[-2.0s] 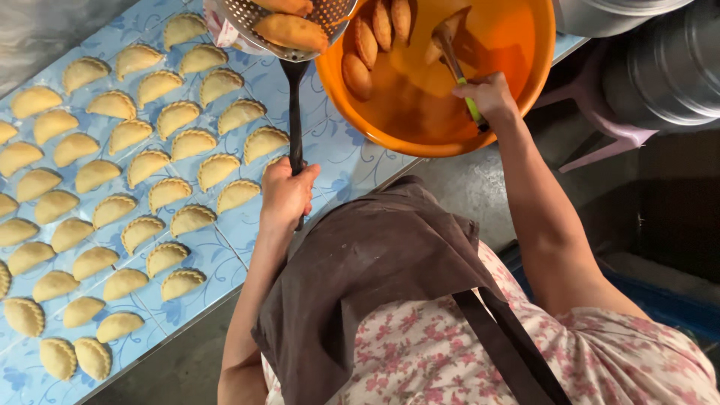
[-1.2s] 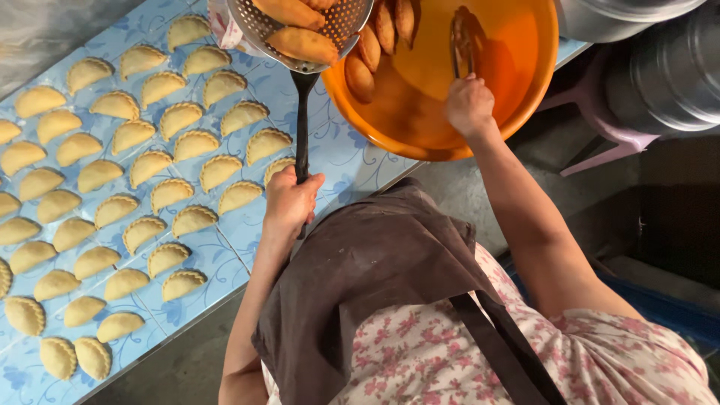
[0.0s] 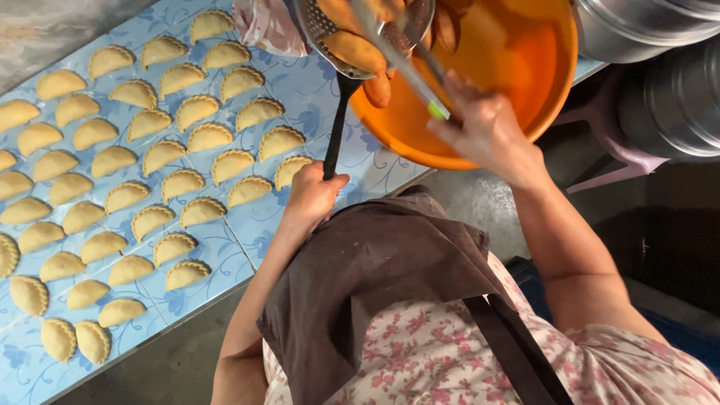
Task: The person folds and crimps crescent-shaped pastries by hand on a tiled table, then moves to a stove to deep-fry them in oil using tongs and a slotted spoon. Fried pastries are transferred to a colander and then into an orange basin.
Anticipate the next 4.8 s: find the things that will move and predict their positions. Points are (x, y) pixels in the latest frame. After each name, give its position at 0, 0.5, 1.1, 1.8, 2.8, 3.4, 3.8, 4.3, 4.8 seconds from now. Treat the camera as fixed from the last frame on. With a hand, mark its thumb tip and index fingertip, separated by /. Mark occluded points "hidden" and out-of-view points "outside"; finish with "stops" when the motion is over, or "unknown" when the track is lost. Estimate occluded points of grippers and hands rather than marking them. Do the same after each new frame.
metal skimmer with black handle: (360, 39) (368, 42) (381, 38) (346, 23) (331, 30) (353, 29) (378, 38) (375, 43) (378, 46)
metal tongs with green grips: (407, 65) (406, 96) (443, 113) (498, 75) (476, 66) (476, 61) (408, 75) (446, 79) (414, 90)
golden fried pastry: (354, 52) (354, 46) (376, 50) (478, 33) (467, 23) (465, 29) stops
golden fried pastry: (341, 15) (365, 25) (359, 15) (342, 6) (327, 15) (343, 13) (365, 23) (368, 38) (375, 43)
golden fried pastry: (380, 8) (390, 11) (402, 14) outside (355, 3) (375, 3) (398, 13) (389, 20) (400, 27)
left hand: (346, 178)/(336, 186) (345, 175)/(335, 181) (354, 173)/(345, 178) (337, 166)/(328, 172) (331, 172)/(321, 178) (339, 167)/(328, 176) (350, 175)/(338, 179) (351, 178)/(340, 184) (354, 180)/(339, 181)
right hand: (433, 123)/(454, 74) (442, 151)/(452, 100) (470, 141)/(453, 135) (507, 75)/(495, 88) (478, 104)/(488, 97) (478, 107)/(497, 64) (433, 122)/(442, 75) (463, 133)/(482, 87) (464, 138)/(458, 92)

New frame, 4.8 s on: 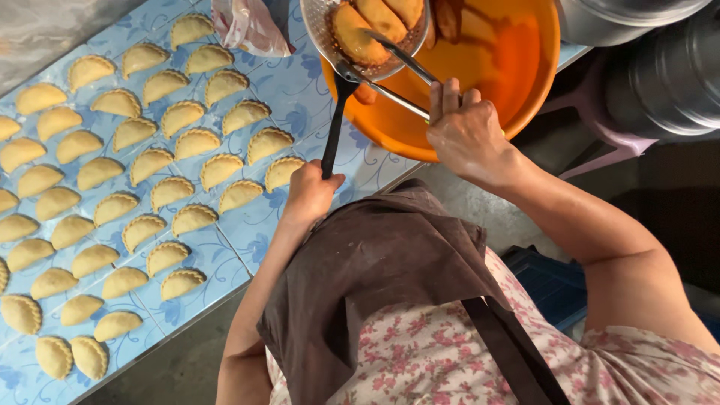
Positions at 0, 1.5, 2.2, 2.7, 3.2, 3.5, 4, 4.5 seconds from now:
metal skimmer with black handle: (362, 39) (353, 38) (303, 34) (318, 26) (338, 37) stops
metal tongs with green grips: (399, 81) (477, 76) (484, 47) (488, 41) (397, 66) (393, 60) (391, 80) (399, 81)
golden fried pastry: (358, 35) (443, 18) (471, 20) (462, 21) stops
golden fried pastry: (382, 19) (376, 20) (326, 14) (338, 3) (357, 15) (362, 13) (338, 22) (352, 32)
golden fried pastry: (407, 10) (398, 9) (379, 0) outside (388, 8) (385, 6) (371, 11) (379, 14)
left hand: (344, 176)/(329, 178) (341, 172)/(332, 179) (316, 171)/(308, 180) (322, 169)/(314, 176) (329, 177)/(316, 181) (326, 176)/(314, 180) stops
right hand: (452, 128)/(443, 82) (476, 116)/(477, 99) (493, 86)/(507, 66) (486, 89)/(513, 48) (434, 113)/(434, 68) (419, 110)/(426, 68) (417, 128)/(431, 77) (415, 125)/(416, 93)

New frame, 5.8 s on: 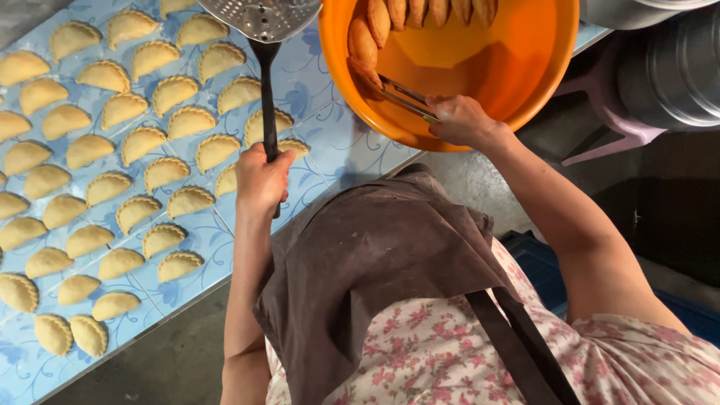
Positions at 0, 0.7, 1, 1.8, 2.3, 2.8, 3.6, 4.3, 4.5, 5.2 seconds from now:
metal skimmer with black handle: (263, 17) (271, 18) (288, 19) (331, 29) (350, 15) (268, 22) (230, 37) outside outside outside
metal tongs with green grips: (407, 99) (404, 92) (446, 51) (407, 61) (398, 35) (451, 71) (403, 85) (266, 169) (188, 232) outside
golden fried pastry: hidden hidden hidden (332, 14) outside (415, 22) (391, 58) hidden hidden hidden
left hand: (292, 151)/(285, 161) (296, 153)/(289, 166) (303, 153)/(289, 159) (332, 161)/(317, 165) (335, 161)/(320, 164) (300, 145)/(294, 156) (298, 176)/(292, 191) (138, 392)/(140, 391) outside outside
right hand: (435, 127)/(430, 103) (431, 126)/(437, 104) (454, 102)/(480, 44) (415, 91)/(418, 58) (433, 86)/(435, 43) (463, 112)/(472, 79) (406, 117)/(408, 114) (275, 183)/(276, 177) (154, 215)/(159, 212) outside

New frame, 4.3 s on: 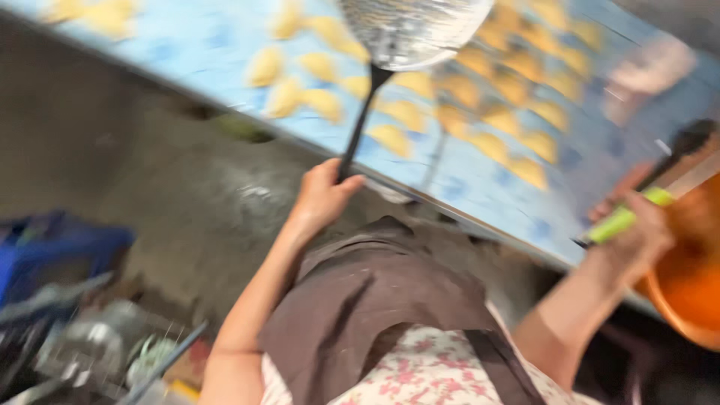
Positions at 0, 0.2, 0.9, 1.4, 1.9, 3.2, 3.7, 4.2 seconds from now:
metal skimmer with black handle: (409, 29) outside outside outside outside outside outside outside
metal tongs with green grips: (641, 191) (571, 159) outside outside outside outside outside outside
left hand: (360, 178)/(350, 178) (295, 150)/(280, 160) outside outside outside outside outside outside
right hand: (634, 204)/(627, 200) (596, 132)/(577, 129) outside outside outside outside outside outside

